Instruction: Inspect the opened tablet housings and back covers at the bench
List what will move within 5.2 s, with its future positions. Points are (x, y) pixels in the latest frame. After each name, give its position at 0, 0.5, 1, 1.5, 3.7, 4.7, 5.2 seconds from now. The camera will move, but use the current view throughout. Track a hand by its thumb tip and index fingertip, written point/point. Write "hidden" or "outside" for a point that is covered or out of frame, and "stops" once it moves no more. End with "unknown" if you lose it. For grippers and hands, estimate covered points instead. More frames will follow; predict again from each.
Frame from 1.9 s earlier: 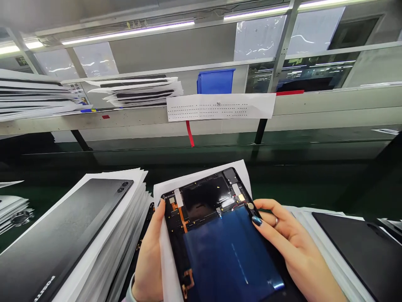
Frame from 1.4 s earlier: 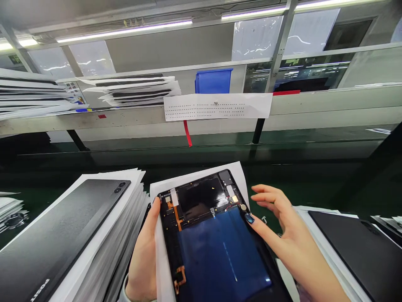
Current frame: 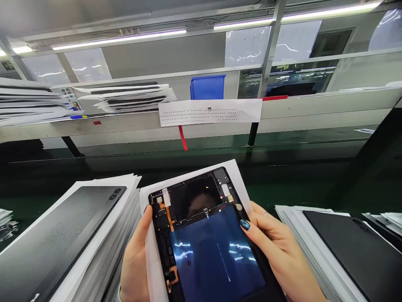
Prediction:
opened tablet housing with blue panel on white foam sheet: (210, 247) (210, 253) (226, 263) (231, 265) (212, 259) (205, 255) (183, 248)
left hand: (160, 209)/(194, 211) (166, 205)/(197, 212) (184, 210)/(216, 204) (190, 213)/(222, 228) unknown
right hand: (240, 215)/(253, 247) (243, 215)/(241, 202) (249, 211)/(246, 218) (252, 220)/(254, 227) (253, 209)/(238, 213) (241, 222)/(224, 213) (227, 262)/(215, 254)

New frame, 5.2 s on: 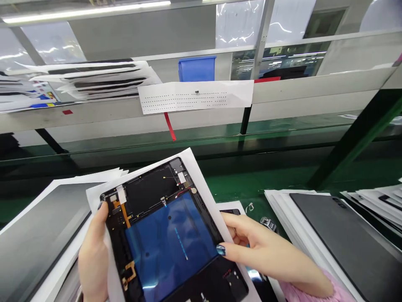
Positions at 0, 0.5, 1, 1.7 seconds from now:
opened tablet housing with blue panel on white foam sheet: (171, 241) (177, 234) (181, 270) (182, 262)
right hand: (216, 250)/(204, 243) (216, 242)/(202, 230) (216, 224)/(211, 216) (218, 256)/(207, 245)

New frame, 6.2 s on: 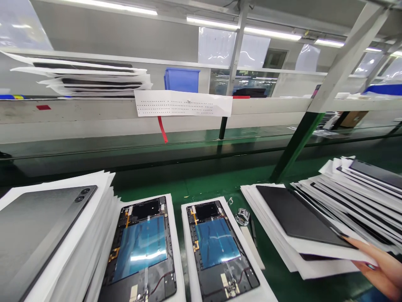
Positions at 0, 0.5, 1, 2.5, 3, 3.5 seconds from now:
black tablet back cover with white foam sheet: hidden (226, 184) (224, 193) (215, 181) (216, 183) (216, 186)

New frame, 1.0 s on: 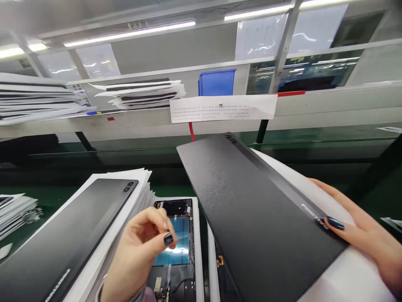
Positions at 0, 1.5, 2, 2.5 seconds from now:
black tablet back cover with white foam sheet: (258, 214) (246, 198) (247, 201) (247, 205)
left hand: (175, 231)/(164, 236) (201, 214)/(197, 227) unknown
right hand: (308, 211)/(302, 183) (291, 212)/(291, 183) unknown

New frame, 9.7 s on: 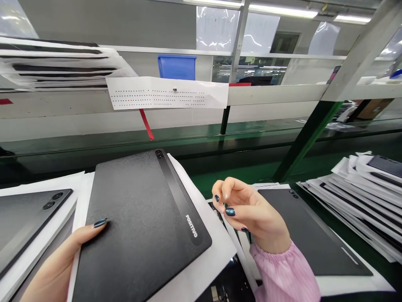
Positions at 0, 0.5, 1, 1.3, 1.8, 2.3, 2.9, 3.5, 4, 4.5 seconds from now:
black tablet back cover with white foam sheet: (144, 225) (148, 224) (153, 222) (157, 221) (156, 221) (163, 224) (165, 227) (172, 226) (172, 222) (166, 207)
right hand: (226, 213)/(228, 201) (228, 230)/(232, 213) (205, 206)/(206, 204) (188, 212)/(181, 194) (190, 209)/(181, 189) (191, 199)/(185, 190) (193, 188)/(183, 193) (180, 207)/(172, 200) (181, 207)/(173, 199) (195, 196)/(192, 186)

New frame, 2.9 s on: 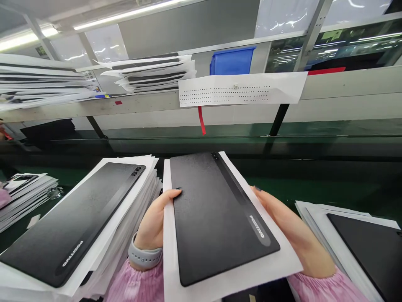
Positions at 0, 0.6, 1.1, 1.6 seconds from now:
black tablet back cover with white foam sheet: (217, 216) (224, 218) (225, 214) (218, 199)
left hand: (178, 193)/(190, 193) (208, 206)/(213, 190) (211, 212)/(214, 192) (215, 215)/(215, 205)
right hand: (248, 188)/(235, 190) (228, 203)/(219, 194) (231, 204)/(221, 194) (248, 197)/(244, 186)

